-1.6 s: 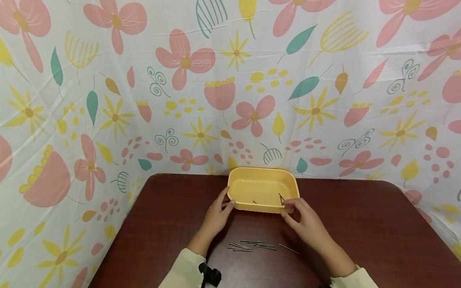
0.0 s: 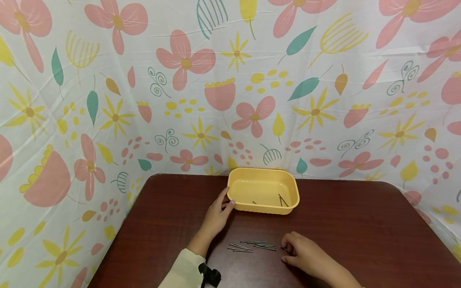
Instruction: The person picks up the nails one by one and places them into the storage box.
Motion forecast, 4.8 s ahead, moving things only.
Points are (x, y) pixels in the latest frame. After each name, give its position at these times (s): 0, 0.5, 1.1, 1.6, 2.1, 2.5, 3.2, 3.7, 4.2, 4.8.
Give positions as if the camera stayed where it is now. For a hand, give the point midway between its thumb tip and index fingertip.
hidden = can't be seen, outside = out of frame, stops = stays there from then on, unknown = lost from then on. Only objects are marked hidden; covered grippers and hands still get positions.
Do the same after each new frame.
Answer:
metal nail: (285, 250) (286, 250) (285, 249) (283, 245) (283, 231) (284, 216) (283, 195) (284, 192) (275, 198) (275, 198)
right hand: (290, 255) (291, 251) (294, 250) (293, 247) (293, 235) (290, 219) (291, 197) (291, 192) stops

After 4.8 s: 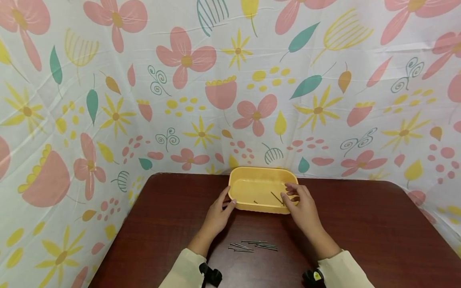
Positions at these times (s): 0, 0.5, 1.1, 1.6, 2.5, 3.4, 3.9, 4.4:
right hand: (291, 189) (288, 199) (281, 222) (277, 241) (279, 250) stops

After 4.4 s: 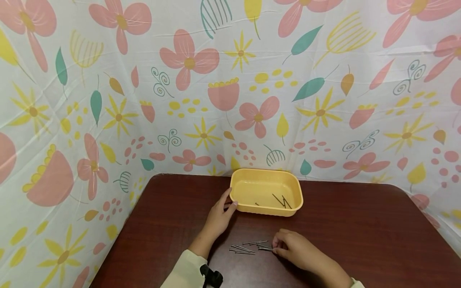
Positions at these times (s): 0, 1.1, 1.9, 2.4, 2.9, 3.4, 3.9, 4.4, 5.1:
metal nail: (267, 248) (268, 221) (278, 198) (280, 192) (281, 195) hidden hidden hidden hidden
right hand: (281, 250) (283, 226) (291, 205) (292, 199) (294, 196) (293, 195) (292, 197) (291, 202) (286, 219)

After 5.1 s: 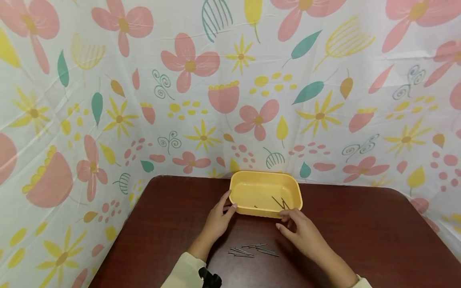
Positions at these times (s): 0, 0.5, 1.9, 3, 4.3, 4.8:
metal nail: (267, 250) (267, 250) (264, 252) (265, 251) (268, 214) (272, 203)
right hand: (285, 221) (280, 237) (279, 256) (280, 255) (282, 222) (285, 211)

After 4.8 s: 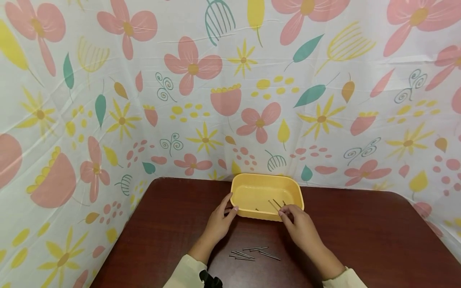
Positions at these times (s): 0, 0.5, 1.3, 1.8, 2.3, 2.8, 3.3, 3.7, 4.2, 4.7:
right hand: (287, 213) (291, 208) (291, 204) (290, 208) (284, 225) (278, 241) (277, 258) stops

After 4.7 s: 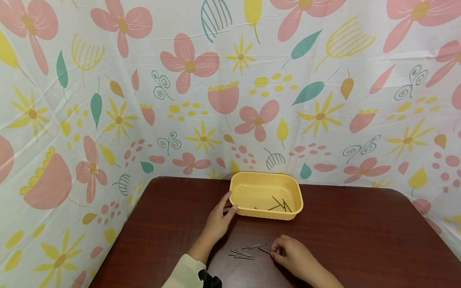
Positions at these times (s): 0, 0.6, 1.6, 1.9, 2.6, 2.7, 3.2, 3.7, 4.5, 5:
metal nail: (266, 251) (267, 251) (269, 237) (270, 227) (273, 206) (273, 203) (273, 197) hidden hidden hidden
right hand: (279, 255) (280, 254) (281, 243) (283, 232) (285, 212) (285, 210) (285, 202) (282, 197) (282, 200) (280, 207)

